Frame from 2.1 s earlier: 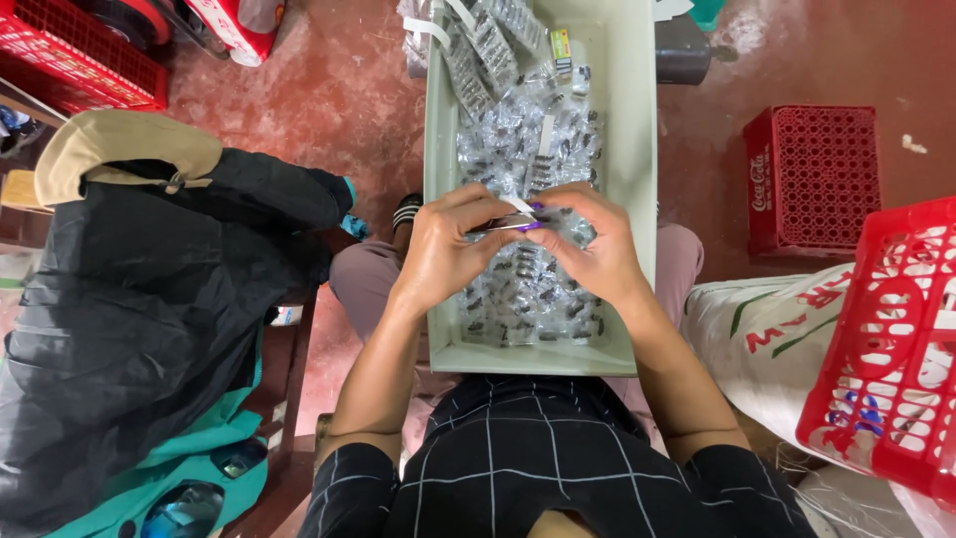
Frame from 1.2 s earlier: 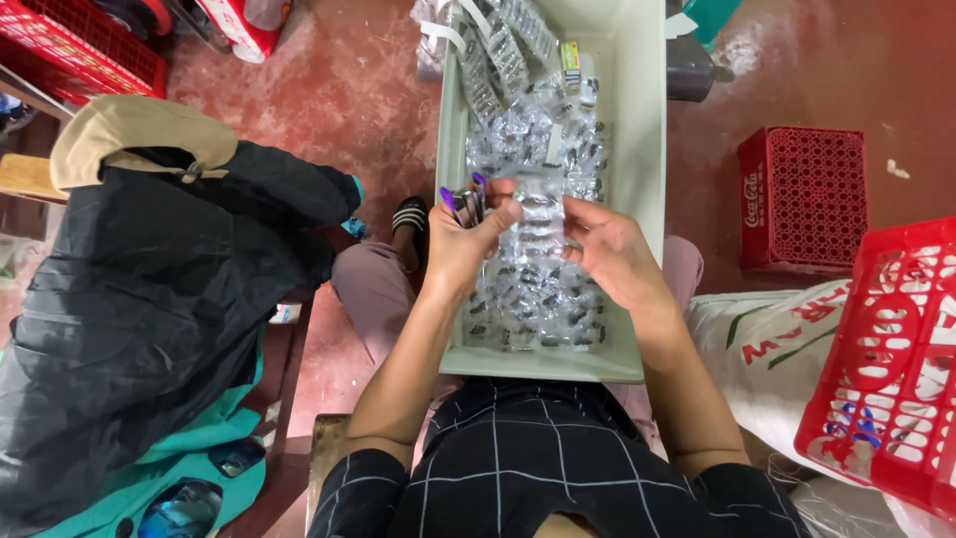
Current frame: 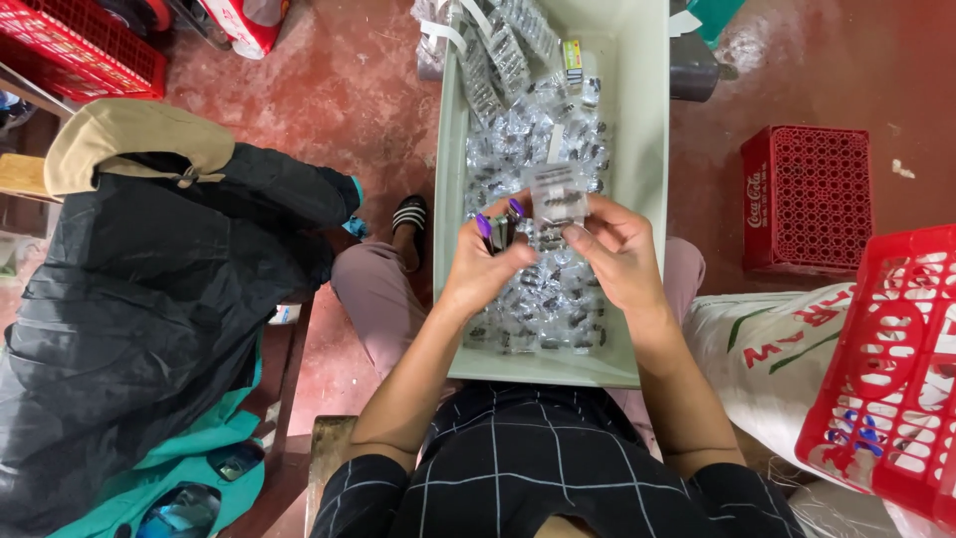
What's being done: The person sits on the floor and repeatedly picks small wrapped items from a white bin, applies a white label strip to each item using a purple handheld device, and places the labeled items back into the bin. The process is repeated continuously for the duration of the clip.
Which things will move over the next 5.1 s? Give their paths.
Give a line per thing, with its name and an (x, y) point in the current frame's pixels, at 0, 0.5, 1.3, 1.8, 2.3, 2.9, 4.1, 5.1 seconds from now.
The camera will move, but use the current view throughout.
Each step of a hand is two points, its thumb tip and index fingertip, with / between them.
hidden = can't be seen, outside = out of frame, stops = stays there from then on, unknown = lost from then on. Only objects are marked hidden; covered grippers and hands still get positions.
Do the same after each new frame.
purple mini stapler: (499, 226) (513, 231) (498, 220) (498, 224) (508, 229) (509, 229) (342, 262) (477, 256)
paper strip with stapled clear packets: (554, 209) (566, 200) (562, 194) (562, 190) (571, 194) (570, 214) (408, 260) (529, 255)
small clear packet with dark contents: hidden hidden hidden hidden hidden hidden (520, 174) (539, 228)
left hand: (552, 237)/(543, 193) (572, 249)/(556, 196) (554, 227)/(540, 189) (551, 229)/(538, 188) (557, 243)/(541, 201) (559, 238)/(543, 199) (386, 237)/(385, 233) (526, 248)/(519, 245)
right hand: (562, 231)/(563, 199) (570, 224)/(570, 200) (561, 231)/(560, 211) (565, 231)/(563, 223) (579, 220)/(575, 216) (571, 216)/(573, 224) (508, 178)/(522, 160) (551, 222)/(541, 212)

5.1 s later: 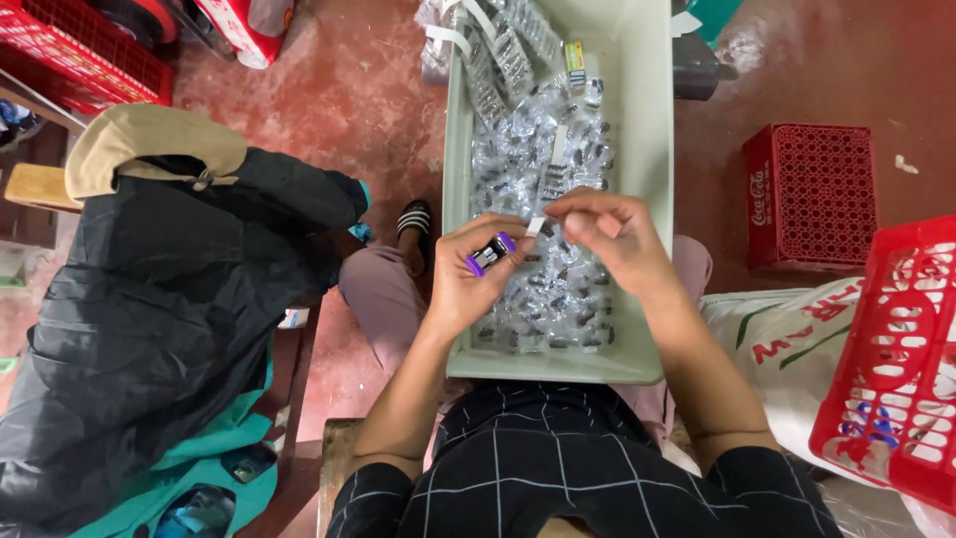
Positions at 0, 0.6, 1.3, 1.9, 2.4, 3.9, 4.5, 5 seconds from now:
purple mini stapler: (490, 253) (502, 236) (527, 218) (524, 216) (540, 192) (503, 217) (459, 278) (513, 298)
paper strip with stapled clear packets: (541, 251) (548, 245) (576, 235) (588, 239) (593, 235) (544, 245) (499, 287) (549, 312)
paper strip with stapled clear packets: (554, 179) (554, 179) (554, 179) (554, 179) (554, 179) (554, 179) (554, 179) (548, 218)
small clear packet with dark contents: (550, 224) (560, 235) (579, 229) (586, 226) (591, 222) (548, 236) hidden hidden
left hand: (538, 244)/(531, 241) (553, 228)/(546, 231) (576, 217)/(554, 228) (574, 216)/(565, 218) (557, 223)/(538, 161) (542, 229)/(522, 223) (508, 280)/(495, 275) (554, 305)/(546, 299)
right hand: (561, 218)/(551, 209) (560, 255)/(562, 244) (555, 260)/(565, 242) (580, 230)/(586, 224) (584, 225)/(588, 218) (536, 260)/(543, 223) (552, 161)/(570, 149) (530, 174)/(557, 155)

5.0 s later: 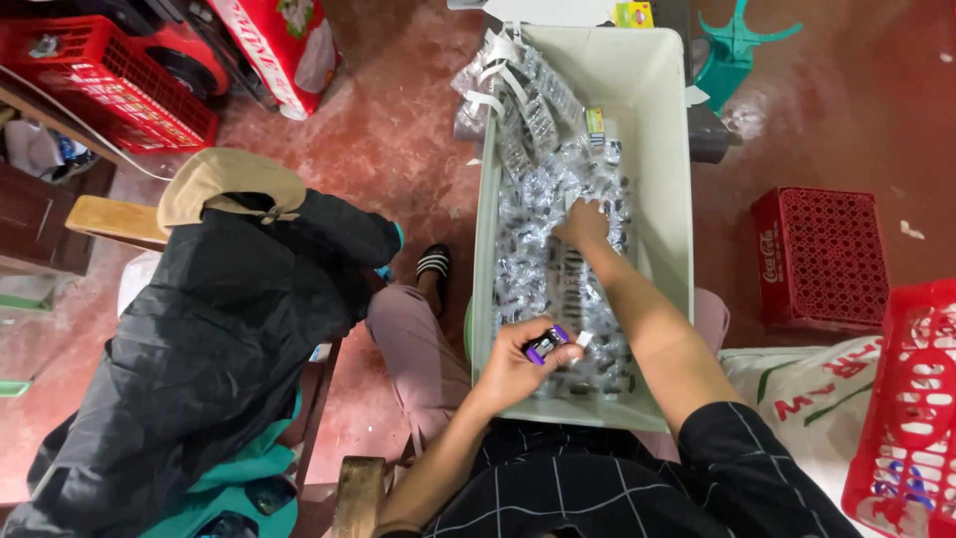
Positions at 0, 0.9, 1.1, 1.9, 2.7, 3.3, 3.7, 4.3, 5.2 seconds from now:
purple mini stapler: (545, 344) (568, 265) (577, 266) (600, 282) (577, 271) (618, 261) (635, 263) (626, 254) (567, 281)
paper strip with stapled clear packets: (580, 359) (605, 289) (616, 305) (637, 311) (622, 311) (639, 297) (647, 303) (639, 300) (593, 335)
paper strip with stapled clear packets: (572, 272) hidden hidden outside outside outside outside outside (608, 305)
left hand: (584, 353)/(577, 346) (623, 275)/(607, 248) (631, 275)/(618, 254) (650, 287)/(634, 284) (635, 277)/(617, 275) (632, 292)/(631, 230) (644, 293)/(648, 241) (640, 274)/(634, 236) (588, 300)/(585, 280)
right hand: (552, 231)/(577, 215) (621, 262)/(622, 254) (636, 265)/(630, 266) (643, 270)/(650, 265) (616, 279)/(619, 278) (641, 266)/(644, 263) (638, 272)/(644, 269) (634, 273)/(640, 271) (597, 267)/(585, 265)

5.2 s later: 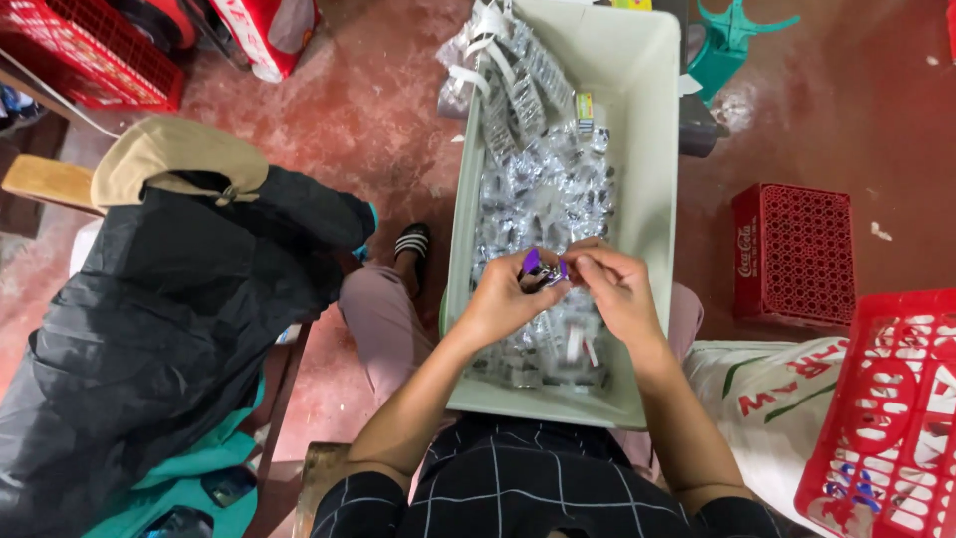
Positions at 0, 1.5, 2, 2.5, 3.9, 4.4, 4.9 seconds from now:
purple mini stapler: (544, 271) (524, 315) (504, 336) (468, 323) (510, 319) (521, 331) (603, 354)
paper strip with stapled clear packets: (568, 329) (561, 298) (493, 142) outside hidden hidden hidden
paper strip with stapled clear packets: (575, 335) (567, 302) (500, 145) outside hidden hidden hidden
long white paper strip: hidden hidden hidden hidden hidden outside (778, 320)
left hand: (564, 292)/(562, 271) (567, 335)/(542, 302) (529, 340)/(519, 331) (489, 322)/(482, 309) (537, 319)/(530, 316) (550, 332)/(542, 330) (644, 364)/(649, 346)
right hand: (576, 258)/(563, 255) (594, 267)/(586, 225) (473, 5)/outside outside outside outside (807, 426)/(801, 426)

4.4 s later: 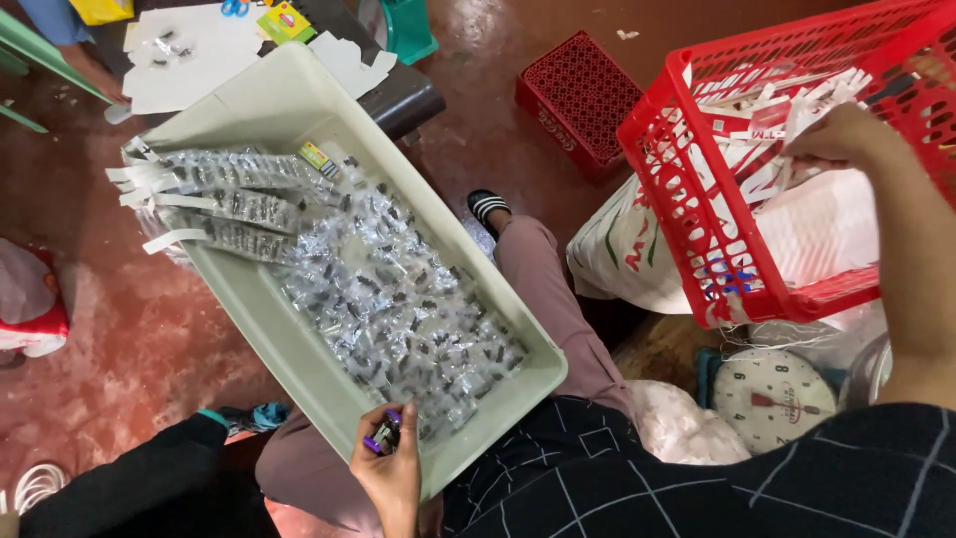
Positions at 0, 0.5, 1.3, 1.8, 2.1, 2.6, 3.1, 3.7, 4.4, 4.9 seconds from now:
purple mini stapler: (384, 433) (427, 430) (407, 494) (327, 479) (326, 477) (337, 465) (297, 451) (347, 390) (344, 367) (352, 364)
long white paper strip: (792, 138) (517, 283) (389, 321) (285, 398) (286, 387) (272, 378) (257, 391) (298, 296) (294, 270) (310, 294)
small clear packet with dark contents: hidden hidden hidden hidden (348, 282) (354, 278) (344, 316) (381, 337) (390, 335) (394, 335)
left hand: (409, 408)/(403, 411) (467, 402)/(456, 385) (428, 465)/(424, 464) (366, 438)/(362, 447) (358, 436)/(352, 438) (366, 430)/(354, 435) (335, 407)/(321, 413) (378, 355)/(365, 355) (385, 331)/(371, 333) (389, 334)/(377, 335)
right hand: (786, 154)/(801, 157) (602, 353)/(599, 355) (386, 284)/(385, 283) (329, 294)/(338, 284) (352, 297)/(352, 274) (353, 287)/(356, 282) (342, 318)/(350, 311) (377, 350)/(369, 316) (396, 332)/(397, 325) (393, 328)/(393, 321)

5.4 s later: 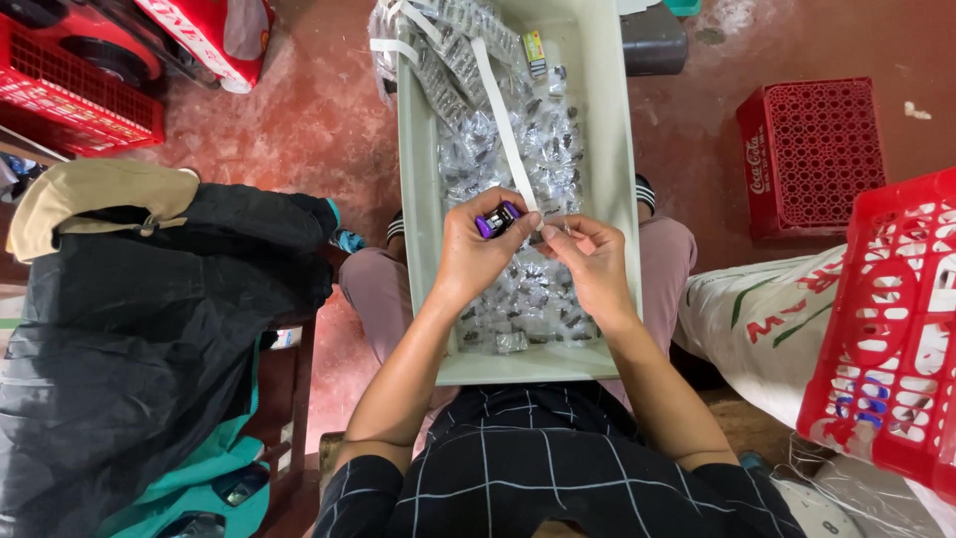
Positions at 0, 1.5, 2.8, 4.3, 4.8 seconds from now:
purple mini stapler: (497, 220) (510, 201) (536, 224) (535, 237) (490, 199)
long white paper strip: (503, 127) (520, 162) (529, 141) (549, 174) (527, 116)
small clear packet with dark contents: (547, 229) (555, 223) (565, 222) (559, 235) (533, 218)
left hand: (542, 218)/(534, 211) (546, 217)/(528, 195) (552, 242)/(544, 210) (540, 251)/(543, 226) (515, 237)/(499, 204)
right hand: (540, 225)/(541, 225) (551, 221)/(552, 224) (563, 215)/(561, 213) (546, 241)/(555, 221) (527, 200)/(529, 191)

